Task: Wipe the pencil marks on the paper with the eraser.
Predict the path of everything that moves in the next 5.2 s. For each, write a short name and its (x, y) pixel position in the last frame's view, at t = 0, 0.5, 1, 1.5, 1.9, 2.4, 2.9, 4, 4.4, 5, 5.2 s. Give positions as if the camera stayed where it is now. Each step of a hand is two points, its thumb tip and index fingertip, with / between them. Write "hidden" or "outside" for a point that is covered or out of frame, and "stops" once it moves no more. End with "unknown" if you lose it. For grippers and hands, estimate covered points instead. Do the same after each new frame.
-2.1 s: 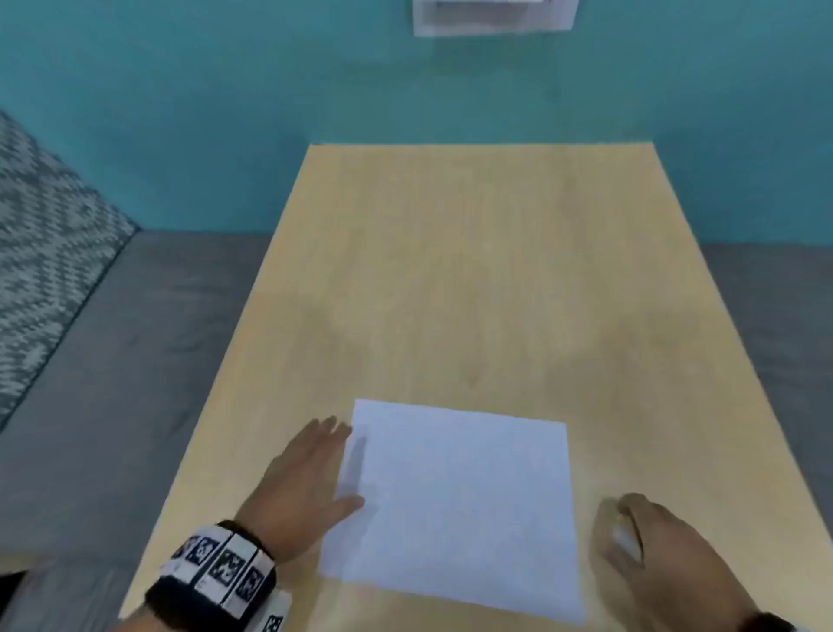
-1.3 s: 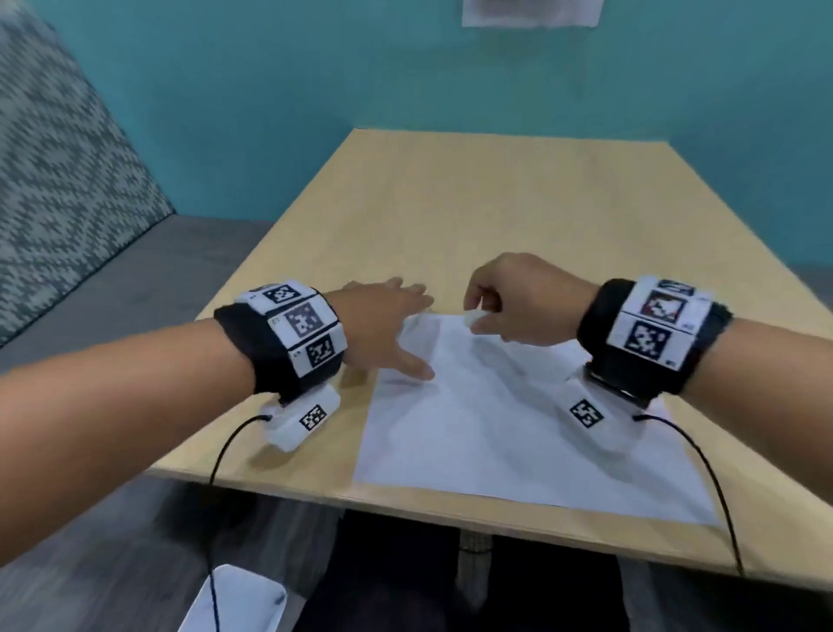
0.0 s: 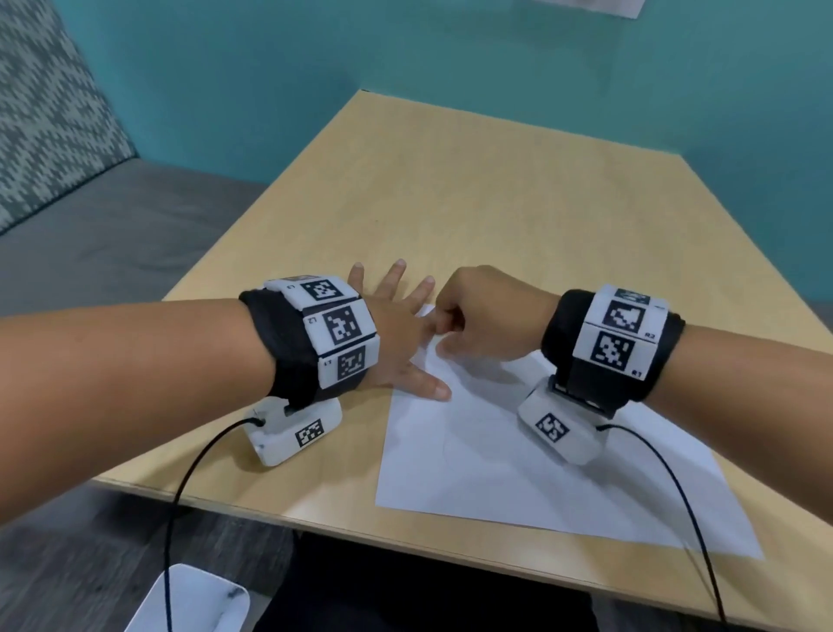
small white eraser: hidden hidden hidden (479, 324) hidden hidden hidden hidden (501, 324) (505, 328) (502, 340)
white sheet of paper: (544, 424) (541, 421) (536, 424) (530, 428) (534, 430) (531, 421) (531, 426) (524, 433) (531, 427) (531, 418) (527, 419)
left hand: (448, 392)/(452, 306) (447, 392)/(446, 303) (444, 393)/(446, 302) (440, 396)/(444, 305) (461, 393)/(466, 316) (459, 396)/(465, 308) (456, 397)/(462, 312) (468, 402)/(486, 312) (471, 400)/(481, 308) stops
right hand: (445, 340)/(464, 338) (451, 331)/(463, 328) (464, 317)/(472, 315) (473, 333)/(477, 327) (468, 353)/(473, 347) (479, 335)/(487, 330) (475, 344)/(481, 342) (489, 352)/(496, 346) (497, 332)/(505, 326) (503, 337)/(507, 331) (497, 348)/(501, 341)

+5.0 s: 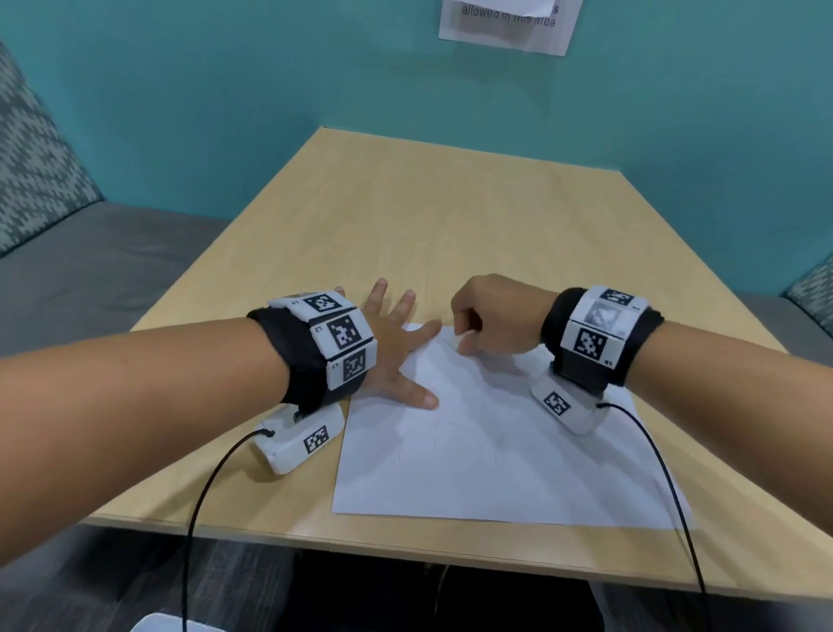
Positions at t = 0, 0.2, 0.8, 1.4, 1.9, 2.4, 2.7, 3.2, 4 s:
small white eraser: (462, 336) (460, 348) (462, 333) (441, 336) (455, 321) (445, 346) (440, 357) (428, 366) (417, 387)
left hand: (436, 404)/(438, 318) (436, 405)/(442, 318) (431, 409)/(439, 321) (420, 407)/(413, 323) (420, 407)/(412, 322) (424, 403)/(408, 321) (413, 427)/(413, 334) (419, 426)/(416, 335) (418, 425)/(411, 351)
right hand: (461, 345)/(464, 339) (456, 355)/(459, 349) (459, 342)/(461, 337) (438, 343)/(452, 334) (460, 323)/(468, 322) (443, 353)/(447, 347) (438, 363)/(442, 353) (429, 371)/(430, 364) (421, 392)/(421, 385)

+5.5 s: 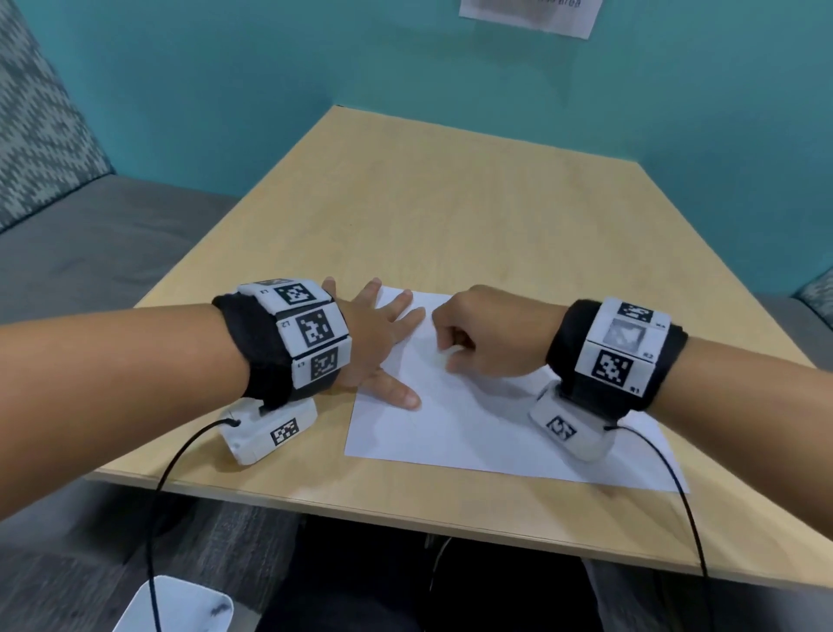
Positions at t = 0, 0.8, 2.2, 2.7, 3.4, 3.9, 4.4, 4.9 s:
small white eraser: (450, 352) (445, 368) (474, 331) (480, 339) (484, 337) (472, 365) (470, 366) (463, 351)
left hand: (419, 404)/(421, 308) (437, 412)/(444, 345) (435, 411)/(449, 312) (450, 413)/(466, 316) (449, 414)/(465, 319) (447, 417)/(471, 322) (448, 414)/(461, 330) (394, 428)/(423, 326)
right hand: (456, 356)/(456, 353) (451, 370)/(451, 367) (478, 334)/(480, 329) (486, 339)/(492, 336) (483, 342)/(484, 337) (475, 368)/(473, 361) (470, 367)/(475, 364) (463, 355)/(462, 347)

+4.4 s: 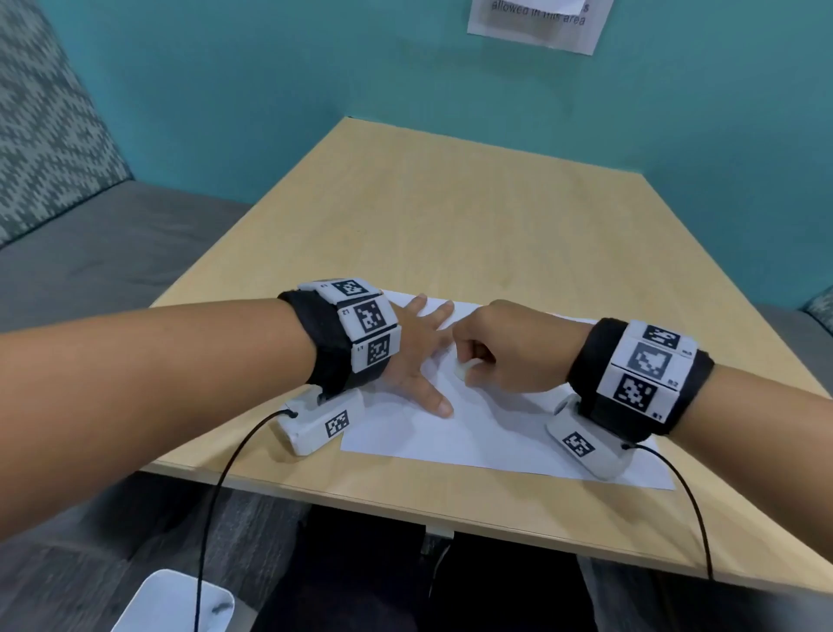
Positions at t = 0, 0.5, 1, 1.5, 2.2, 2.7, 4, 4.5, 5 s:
small white eraser: (469, 367) (463, 353) (418, 387) (430, 354) (444, 367) (463, 354) (450, 390) (464, 364) (481, 356)
white sheet of paper: (500, 382) (495, 366) stops
left hand: (447, 413)/(462, 333) (394, 425)/(425, 328) (395, 427)/(431, 342) (396, 426)/(433, 332) (394, 424)/(430, 329) (403, 425)/(434, 330) (424, 437)/(462, 348) (422, 437)/(459, 340) (421, 435)/(456, 332)
right hand: (469, 368)/(474, 365) (463, 357)/(462, 349) (424, 387)/(425, 389) (441, 353)/(445, 349) (451, 369)/(450, 370) (465, 359)/(465, 352) (455, 393)/(454, 390) (465, 368)/(468, 367) (481, 360)/(484, 358)

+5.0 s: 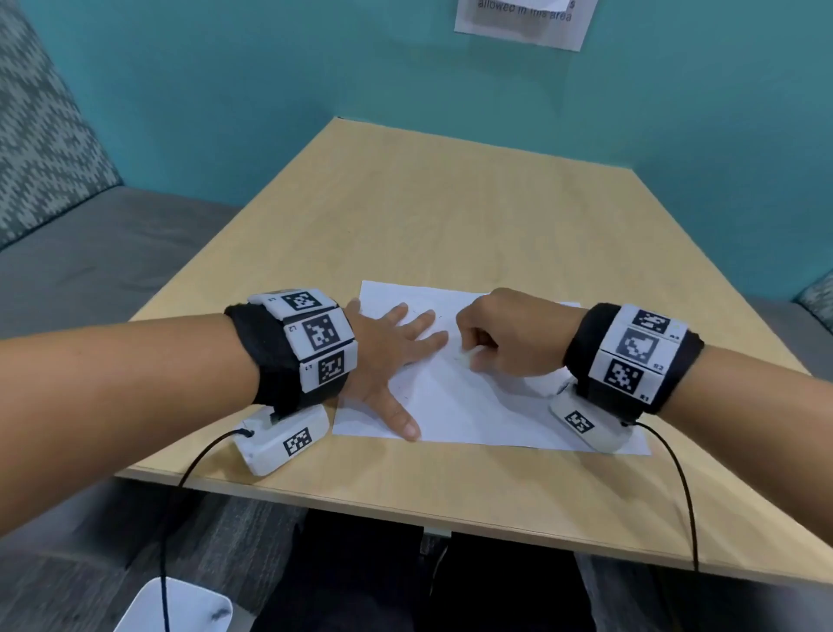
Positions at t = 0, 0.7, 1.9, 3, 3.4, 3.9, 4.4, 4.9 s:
small white eraser: (472, 354) (451, 397) (467, 375) (463, 317) (436, 344) (456, 324) (442, 334) (438, 327)
white sheet of paper: (482, 362) (479, 368) (478, 367) (443, 408) (445, 409) (443, 417) (445, 415) (449, 410)
left hand: (414, 436)/(447, 331) (433, 437)/(467, 356) (428, 438)/(468, 347) (422, 388)/(433, 293) (415, 389)/(433, 314) stops
right hand: (472, 359)/(475, 357) (458, 398)/(457, 397) (468, 378)/(471, 375) (464, 314)/(462, 309) (440, 340)/(443, 338) (457, 323)/(462, 322) (436, 341)/(439, 332) (436, 333)/(438, 327)

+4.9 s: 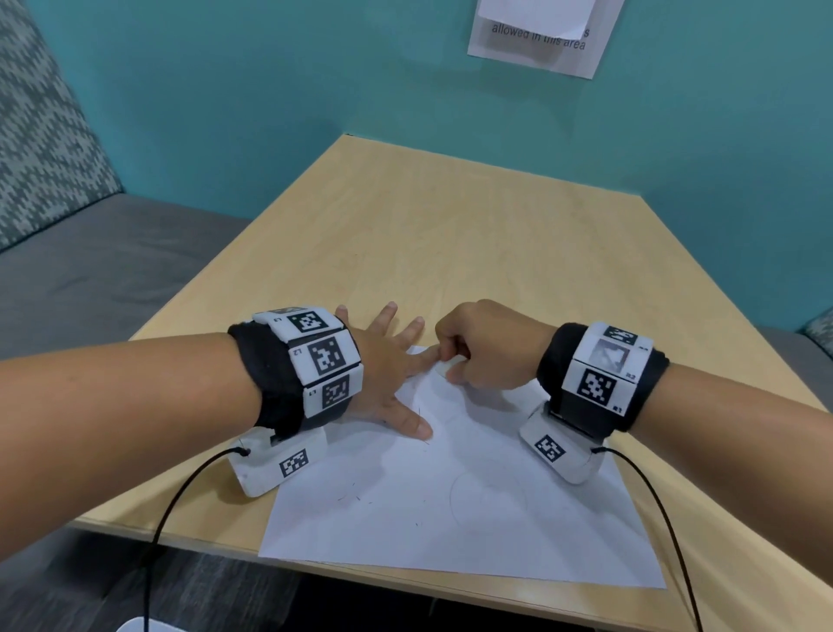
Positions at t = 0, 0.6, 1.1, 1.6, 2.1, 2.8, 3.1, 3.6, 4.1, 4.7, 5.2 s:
small white eraser: (452, 365) (483, 354) (478, 372) (462, 396) (487, 359) (501, 361) (507, 362) (496, 390) (485, 395) (493, 384) (475, 399)
white sheet of paper: (461, 455) (461, 448) (460, 451) (459, 451) (459, 446) (464, 452) (465, 448) (465, 450) (464, 449) (463, 444) (469, 434)
left hand: (429, 436)/(443, 347) (429, 435)/(440, 342) (457, 434)/(466, 350) (459, 432)/(464, 358) (457, 434)/(468, 342) (475, 434)/(488, 348) (476, 435)/(488, 347) (476, 435)/(489, 349) (472, 436)/(479, 364) (469, 431)/(485, 345) (433, 473)/(466, 366)
right hand: (449, 371)/(452, 365) (486, 358)/(485, 351) (477, 377)/(479, 371) (462, 405)/(466, 397) (483, 366)/(484, 359) (502, 363)/(506, 357) (505, 371)/(507, 365) (495, 398)/(491, 389) (483, 404)/(485, 393) (494, 388)/(495, 378) (476, 404)/(470, 397)

